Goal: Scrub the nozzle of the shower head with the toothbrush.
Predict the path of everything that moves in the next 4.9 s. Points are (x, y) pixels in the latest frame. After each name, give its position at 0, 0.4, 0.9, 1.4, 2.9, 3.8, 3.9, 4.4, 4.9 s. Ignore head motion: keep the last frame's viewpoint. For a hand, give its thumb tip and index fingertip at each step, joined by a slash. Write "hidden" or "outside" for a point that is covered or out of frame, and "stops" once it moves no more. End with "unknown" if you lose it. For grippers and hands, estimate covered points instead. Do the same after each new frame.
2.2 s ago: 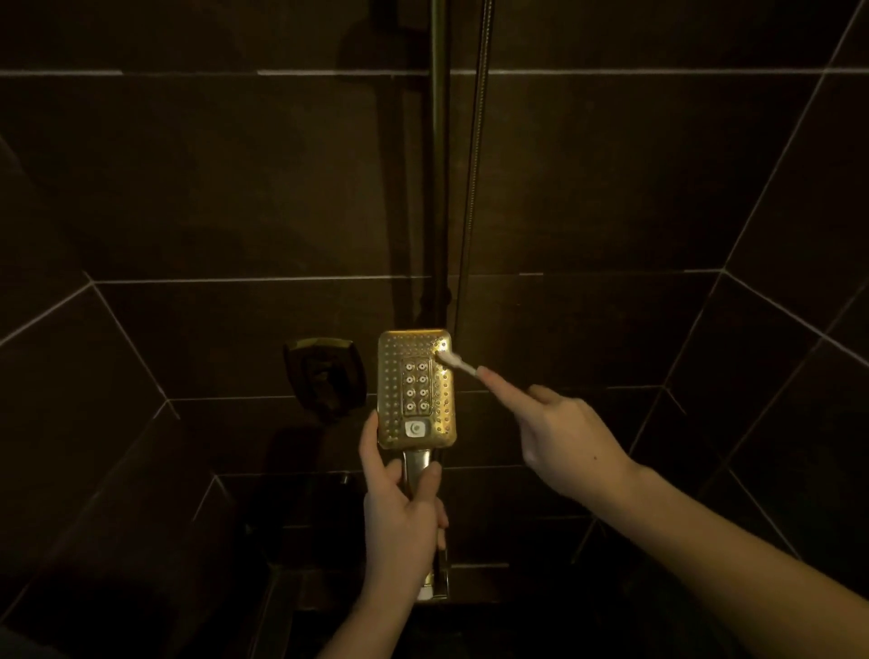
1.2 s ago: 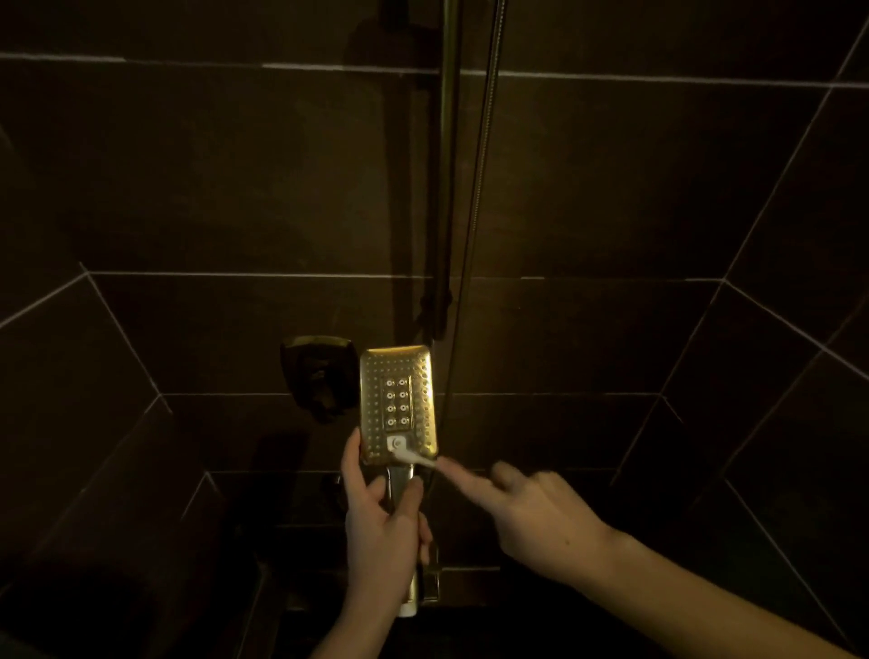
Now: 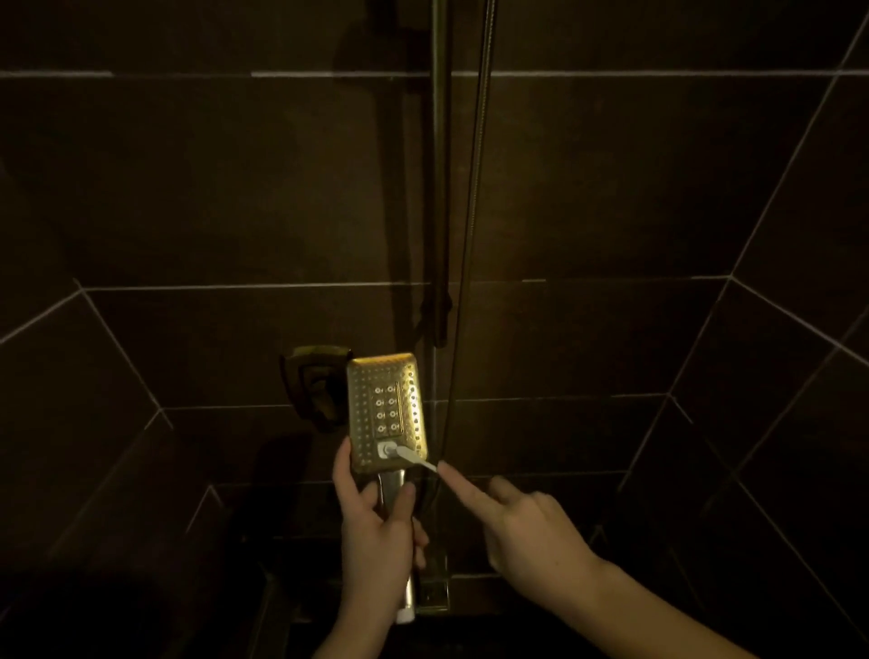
gold handheld shower head: (388, 429) (401, 414) (409, 410) (410, 407) (436, 407) (456, 430) (454, 428) (462, 437) (461, 443)
white toothbrush: (429, 466) (460, 429) (466, 422) (476, 420) (446, 462) (491, 419) (454, 450) (480, 418) (479, 399)
left hand: (413, 486)/(356, 427) (422, 470)/(368, 410) (432, 467)/(379, 407) (435, 463)/(379, 403) (455, 465)/(403, 400) (469, 493)/(422, 420) (465, 492)/(420, 421) (470, 501)/(423, 425) (465, 503)/(423, 429)
right hand: (475, 511)/(449, 446) (495, 482)/(477, 416) (500, 480)/(482, 409) (504, 481)/(485, 411) (487, 514)/(473, 445) (516, 475)/(512, 409) (492, 498)/(478, 429) (515, 465)/(498, 400) (516, 443)/(493, 382)

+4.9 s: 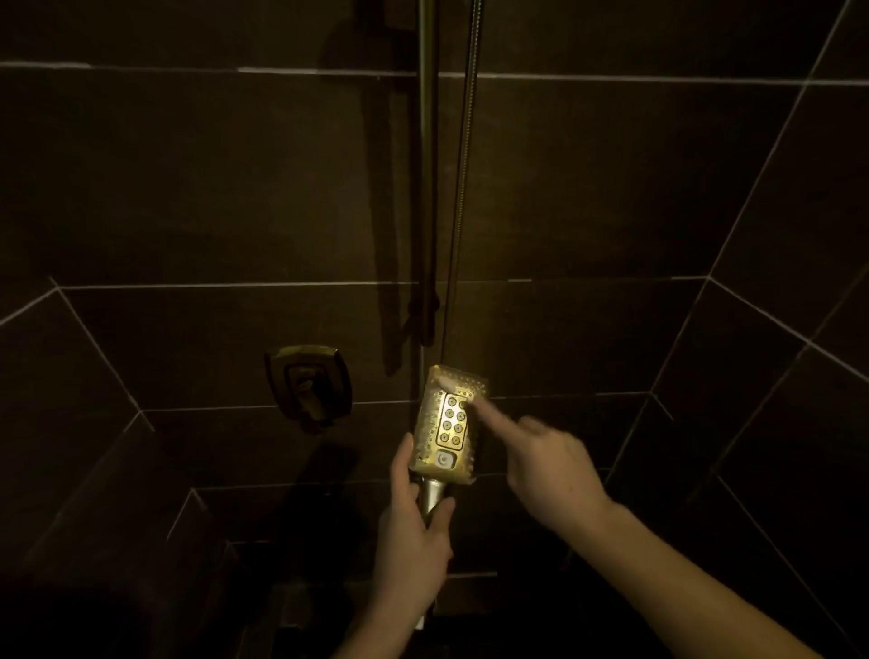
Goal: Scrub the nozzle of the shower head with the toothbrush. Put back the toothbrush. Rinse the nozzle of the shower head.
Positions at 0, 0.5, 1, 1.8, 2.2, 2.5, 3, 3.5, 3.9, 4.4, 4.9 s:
gold handheld shower head: (448, 440) (451, 440) (479, 455) (826, 553) outside outside outside (747, 364) (410, 251) (362, 154) (378, 94)
white toothbrush: (466, 397) (453, 461) (528, 436) outside outside outside outside hidden hidden hidden hidden
metal shower hose: (463, 177) (463, 177) (463, 177) (463, 177) (463, 177) (463, 177) (463, 177) (463, 177) (463, 177) (463, 177) (441, 89)
left hand: (452, 500)/(410, 427) (457, 500)/(417, 430) (486, 516)/(449, 444) (797, 628)/(775, 507) outside outside outside (730, 443)/(708, 340) (425, 322)/(370, 232) (387, 231)/(309, 134) (398, 175)/(329, 75)
right hand: (502, 440)/(479, 379) (493, 503)/(468, 437) (559, 490)/(544, 425) outside outside outside outside outside/(864, 357) (534, 103)/(552, 41) outside outside

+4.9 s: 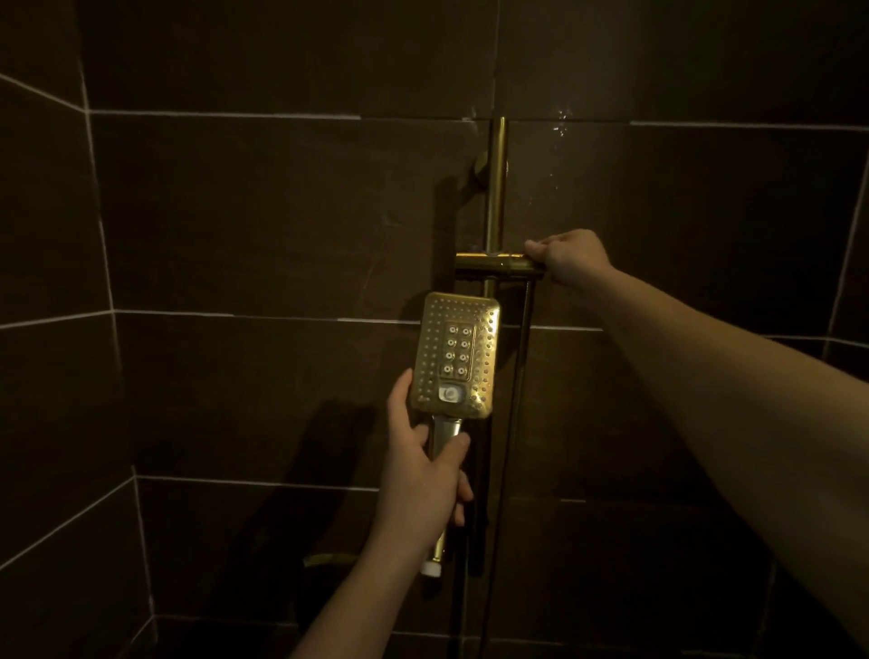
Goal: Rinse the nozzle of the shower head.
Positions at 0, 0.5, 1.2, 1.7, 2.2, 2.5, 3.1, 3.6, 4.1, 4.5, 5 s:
gold handheld shower head: (454, 374) (442, 383) (440, 394) (449, 398) (436, 397) (437, 443) outside outside outside outside outside
metal shower hose: (516, 414) (513, 410) (513, 418) (515, 420) (575, 456) (594, 532) outside outside outside stops
left hand: (466, 435)/(418, 362) (454, 446)/(407, 369) (449, 457)/(406, 381) (457, 459)/(415, 383) (451, 461)/(403, 387) (451, 508)/(402, 433) outside outside outside outside outside
right hand: (524, 243)/(527, 251) (525, 241)/(524, 253) (532, 290)/(540, 249) (523, 247)/(526, 248) (598, 237)/(585, 244) (563, 362)/(546, 373) (341, 651)/outside (321, 653)/outside stops

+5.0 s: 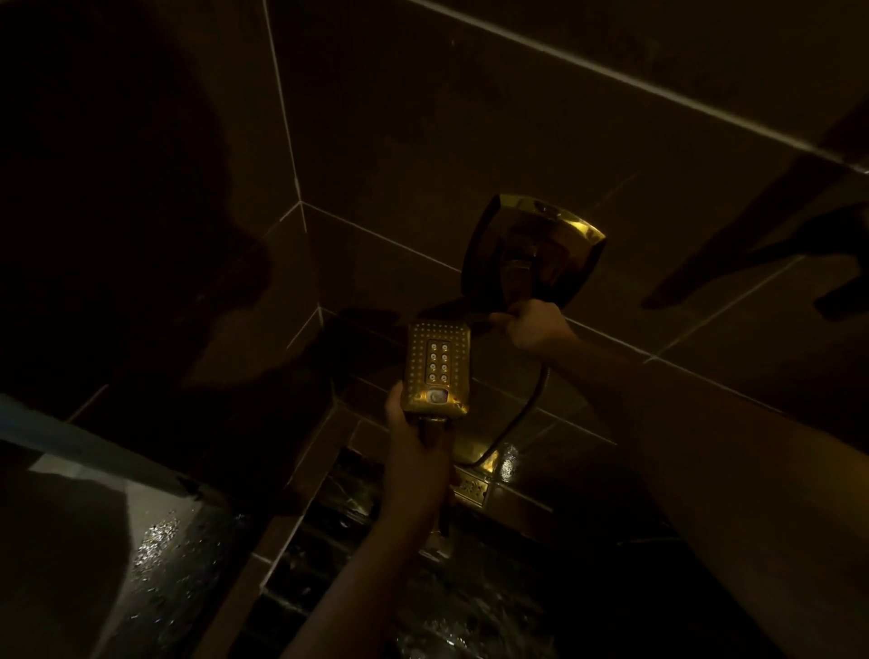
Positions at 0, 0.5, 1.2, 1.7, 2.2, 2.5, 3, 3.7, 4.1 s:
gold handheld shower head: (439, 380) (433, 378) (444, 377) (467, 392) (473, 394) (467, 394) (468, 395) (474, 405) (479, 394)
metal shower hose: (519, 417) (519, 419) (527, 422) (538, 431) (530, 422) (532, 441) (539, 464) (528, 436) (513, 502)
left hand: (450, 420)/(406, 375) (451, 415)/(403, 371) (460, 428)/(414, 374) (479, 441)/(439, 384) (478, 453)/(440, 388) (475, 446)/(436, 388) (482, 445)/(442, 380) (488, 459)/(454, 391) (500, 468)/(456, 395)
right hand: (495, 312)/(499, 321) (495, 314)/(499, 325) (497, 331)/(496, 325) (489, 352)/(495, 351) (472, 343)/(479, 326) (474, 387)/(473, 375) (497, 388)/(490, 376) (478, 378)/(473, 363) (487, 437)/(475, 416)

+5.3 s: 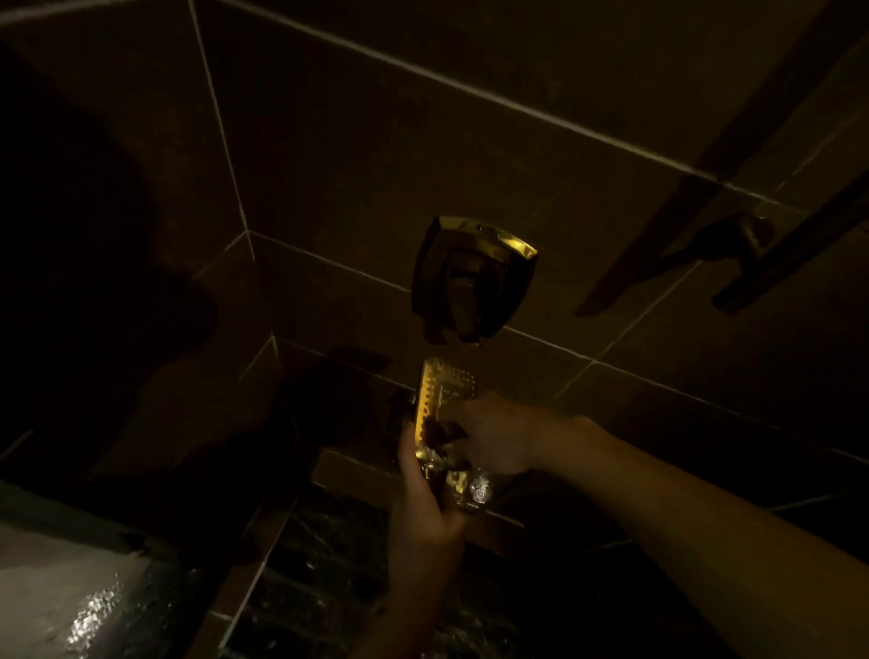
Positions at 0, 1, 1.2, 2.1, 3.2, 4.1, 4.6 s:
gold handheld shower head: (439, 414) (379, 393) (371, 395) (365, 378) (508, 344) (563, 375) (695, 290)
metal shower hose: (471, 507) (483, 425) (483, 426) outside outside outside outside
shower faucet lever: (463, 306) (462, 303) (461, 299) (508, 303) (508, 303) (508, 303) hidden
left hand: (465, 495)/(416, 415) (392, 446)/(341, 391) (386, 445)/(340, 392) (444, 411)/(406, 395) (640, 371)/(549, 354) (697, 375)/(743, 403) (770, 333)/(743, 345)
right hand: (447, 443)/(437, 428) (455, 343)/(458, 339) (457, 335)/(460, 336) (566, 554)/(551, 520) outside/(791, 569) outside outside

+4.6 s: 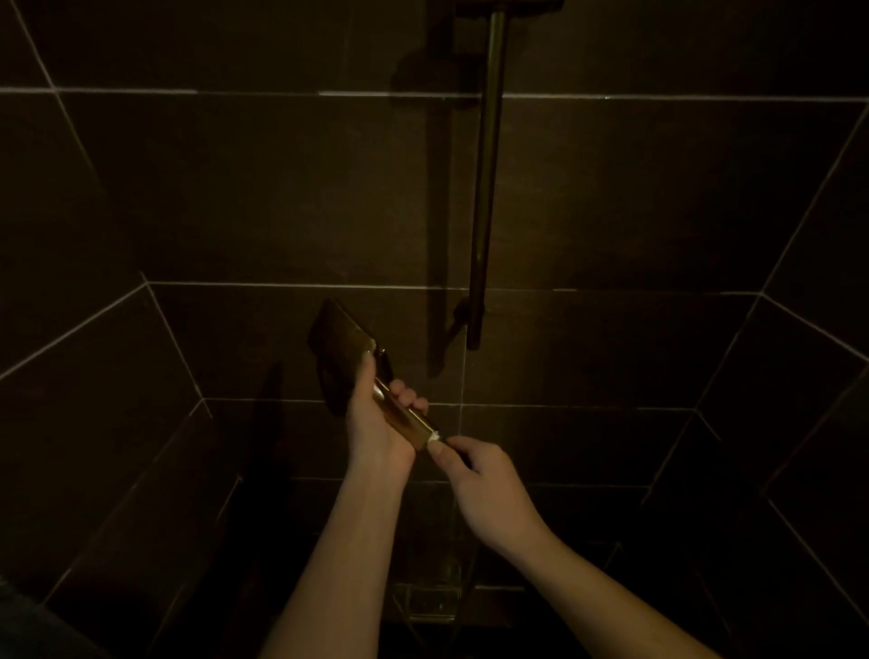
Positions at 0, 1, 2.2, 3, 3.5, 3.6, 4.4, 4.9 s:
gold handheld shower head: (356, 353) (334, 372) (340, 367) (363, 333) (349, 352) (344, 356) (381, 358) (346, 377)
metal shower hose: (470, 577) (479, 570) (493, 554) (474, 559) (478, 562) (477, 563) (467, 597) (464, 582)
left hand: (384, 359)/(394, 366) (402, 367)/(397, 369) (390, 374)/(395, 367) (387, 350)/(393, 359) (387, 368)/(399, 365) (388, 361)/(399, 365) (421, 364)/(429, 391) (410, 395)/(407, 403)
right hand: (432, 443)/(420, 458) (451, 441)/(438, 449) (458, 425)/(446, 429) (451, 432)/(432, 456) (457, 423)/(437, 459) (447, 431)/(429, 462) (430, 489)/(427, 493) (414, 493)/(417, 508)

